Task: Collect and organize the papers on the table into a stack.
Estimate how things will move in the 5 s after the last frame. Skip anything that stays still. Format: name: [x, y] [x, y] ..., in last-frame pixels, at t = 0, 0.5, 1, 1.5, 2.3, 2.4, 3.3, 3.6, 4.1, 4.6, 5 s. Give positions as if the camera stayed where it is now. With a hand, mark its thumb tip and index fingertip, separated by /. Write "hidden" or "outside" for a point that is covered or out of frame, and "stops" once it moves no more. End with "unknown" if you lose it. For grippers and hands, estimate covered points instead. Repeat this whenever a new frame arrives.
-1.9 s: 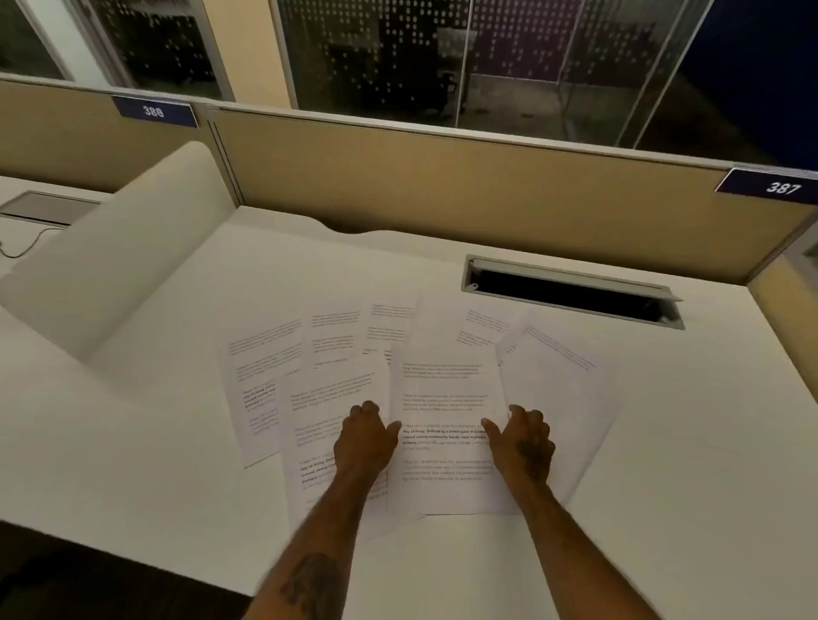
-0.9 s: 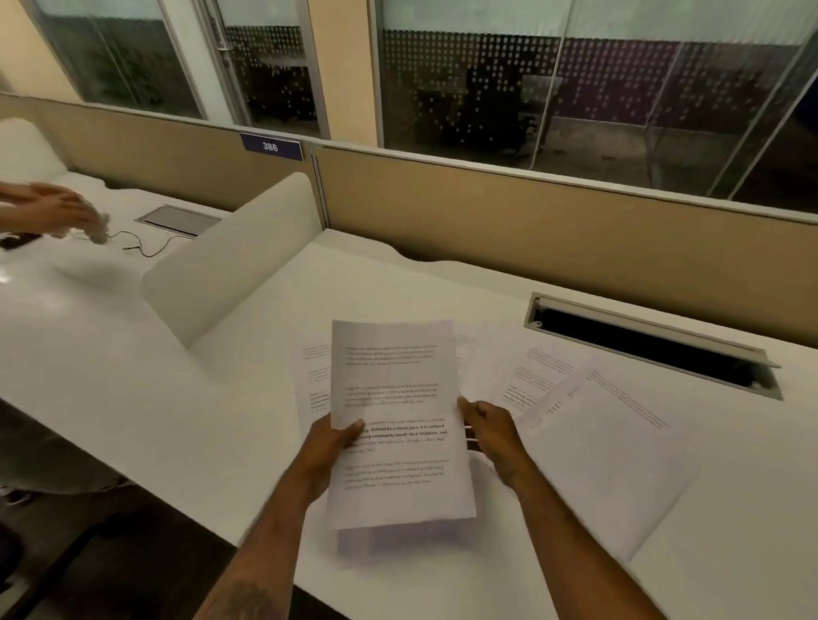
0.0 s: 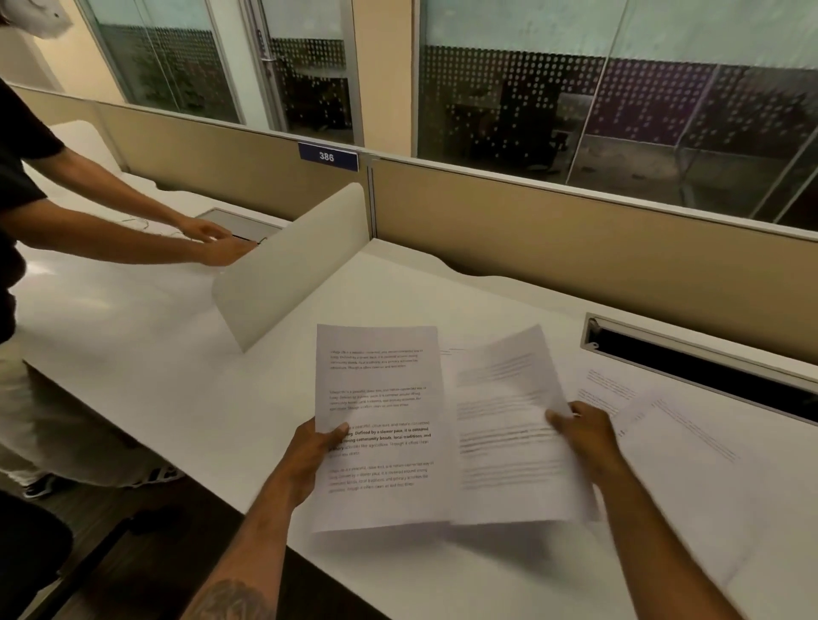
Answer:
stack of printed papers: [381, 426] [405, 417] [458, 429] [490, 423] [501, 408] [501, 409] [504, 402] [489, 393] [487, 382] [460, 376] [490, 394]
printed paper sheet: [511, 432] [509, 416] [468, 428] [503, 423] [516, 408] [515, 408] [518, 399] [501, 390] [498, 378] [466, 369] hidden
printed paper sheet: [690, 492] [690, 492] [690, 492] [661, 500] [719, 427] [741, 507] [661, 499] [657, 476] [656, 463] [561, 387] [483, 404]
printed paper sheet: hidden hidden hidden hidden [711, 461] [711, 461] [711, 461] [725, 445] [747, 419] hidden hidden
left hand: [349, 429]/[350, 416] [397, 415]/[399, 404] [420, 405]/[431, 404] [456, 421]/[457, 410] [467, 404]/[467, 392] [467, 406]/[468, 393] [471, 400]/[470, 387] [457, 390]/[455, 378] [455, 381]/[453, 371] [447, 376]/[447, 368] [436, 360]/[465, 374]
right hand: [545, 418]/[552, 416] [537, 403]/[537, 406] [507, 413]/[517, 415] [658, 557]/[723, 591] [733, 460]/[729, 461] [681, 487]/[679, 484] [731, 525]/[740, 541] [710, 500]/[745, 523] [712, 460]/[722, 461] [615, 365]/[604, 360] [533, 379]/[538, 371]

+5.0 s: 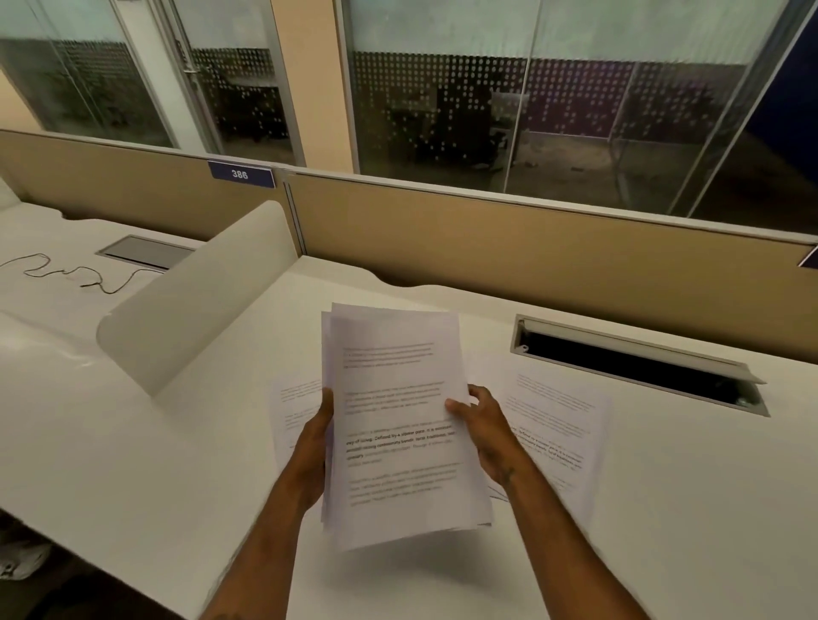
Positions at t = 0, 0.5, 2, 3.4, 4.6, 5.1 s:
stack of printed papers: [400, 422] [391, 424] [349, 409] [323, 410] [296, 402] [293, 392]
printed paper sheet: [550, 441] [548, 440] [335, 405] [314, 406] [287, 387] [277, 378]
printed paper sheet: hidden hidden [501, 434] [518, 457] [448, 417] [448, 388]
left hand: [337, 394]/[372, 404] [356, 429]/[361, 420] [309, 413]/[315, 405] [283, 419]/[291, 407] [258, 413]/[267, 405] [255, 403]/[264, 397]
right hand: [445, 400]/[453, 390] [505, 403]/[517, 407] [380, 411]/[403, 398] [467, 495]/[487, 473] [469, 431]/[507, 420] [466, 385]/[478, 373]

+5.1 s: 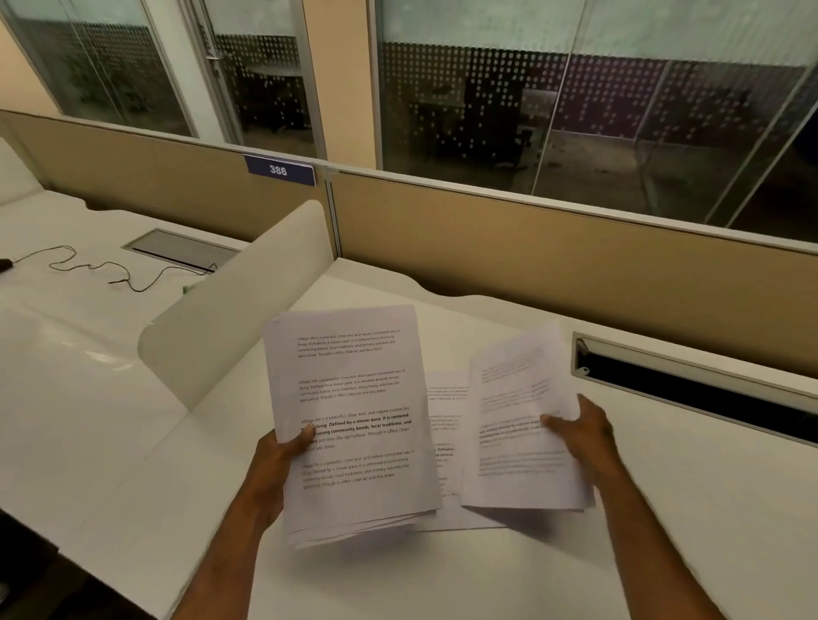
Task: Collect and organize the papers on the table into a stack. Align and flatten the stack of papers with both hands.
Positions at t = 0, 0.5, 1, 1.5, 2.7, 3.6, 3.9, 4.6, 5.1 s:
stack of printed papers: [354, 419] [349, 429] [372, 452] [273, 476] [219, 462] [335, 445] [376, 471] [490, 475] [507, 483]
printed paper sheet: [357, 415] [332, 426] hidden hidden hidden hidden hidden hidden hidden
printed paper sheet: [524, 422] [444, 418] [375, 452] [276, 472] [219, 457] hidden hidden hidden hidden
printed paper sheet: [447, 447] [447, 447] [447, 447] [462, 461] [360, 456] [316, 454] [343, 495] hidden hidden
printed paper sheet: hidden hidden hidden [384, 465] [362, 462] hidden hidden hidden hidden
left hand: [315, 432]/[322, 424] [325, 436]/[333, 426] [308, 439]/[336, 440] [230, 498]/[234, 481] [170, 481]/[178, 466] [264, 439]/[290, 437] [330, 466]/[338, 454] [447, 476]/[440, 451] [478, 459]/[471, 432]
right hand: [542, 418]/[552, 403] [482, 416]/[481, 395] [410, 448]/[434, 410] [487, 451]/[525, 444] [411, 466]/[435, 445] [394, 457]/[394, 435] [405, 487]/[428, 429] [537, 462]/[532, 437] [546, 442]/[537, 421]

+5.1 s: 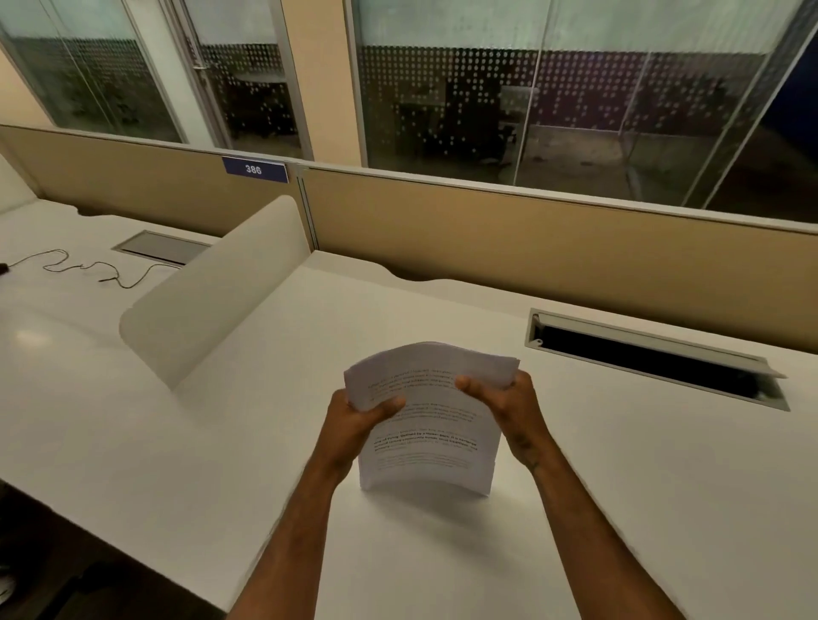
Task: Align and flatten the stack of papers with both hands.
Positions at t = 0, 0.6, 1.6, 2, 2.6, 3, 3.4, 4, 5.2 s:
stack of printed papers: [429, 419] [403, 355] [448, 439] [450, 447] [453, 361] [450, 393] [451, 416] [447, 418] [437, 412]
left hand: [404, 400]/[402, 380] [357, 355]/[352, 338] [388, 426]/[391, 426] [392, 448]/[388, 434] [410, 406]/[401, 384] [402, 406]/[380, 359] [416, 416]/[419, 405] [416, 433]/[417, 415] [375, 389]/[379, 389]
right hand: [458, 381]/[460, 369] [497, 432]/[485, 410] [501, 431]/[500, 417] [501, 447]/[498, 427] [486, 380]/[492, 353] [486, 386]/[482, 369] [488, 403]/[484, 386] [479, 421]/[472, 411] [502, 410]/[498, 394]

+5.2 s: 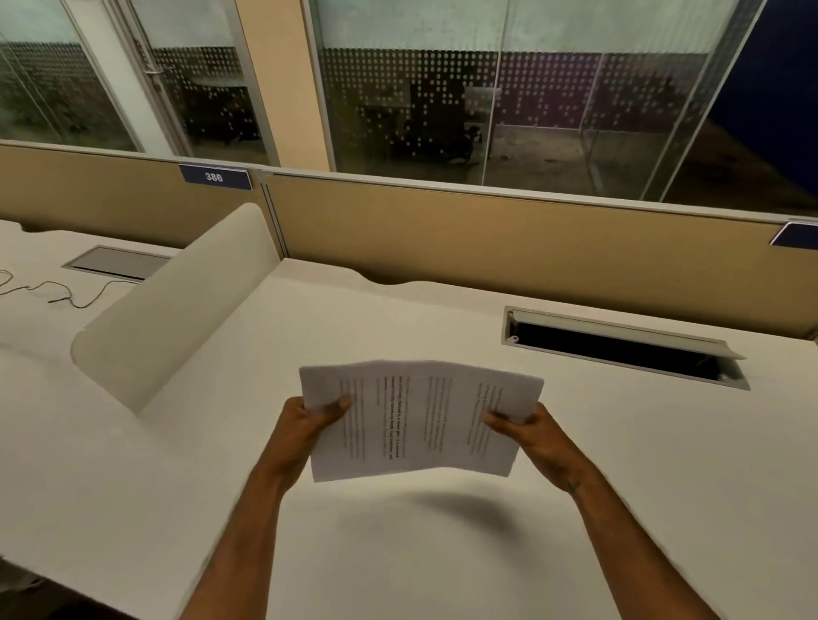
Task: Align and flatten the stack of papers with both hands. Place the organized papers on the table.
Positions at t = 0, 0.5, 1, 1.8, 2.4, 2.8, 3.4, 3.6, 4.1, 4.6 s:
stack of printed papers: [417, 419] [421, 446] [417, 406] [427, 390] [420, 413] [430, 370] [452, 340] stops
left hand: [350, 401]/[356, 399] [362, 458]/[359, 433] [359, 429]/[356, 408] [379, 402]/[361, 358] [390, 449]/[388, 436] [391, 399]/[390, 394] [416, 343]/[419, 350] [409, 337]/[411, 342] [404, 341]/[405, 345] [402, 343]/[397, 342]
right hand: [481, 412]/[476, 396] [478, 446]/[476, 429] [495, 419]/[505, 381] [471, 396]/[459, 387] [455, 447]/[449, 437] [468, 404]/[465, 400] [487, 354]/[482, 360] [489, 352]/[485, 356] [498, 355]/[495, 358] [495, 355]/[497, 364]

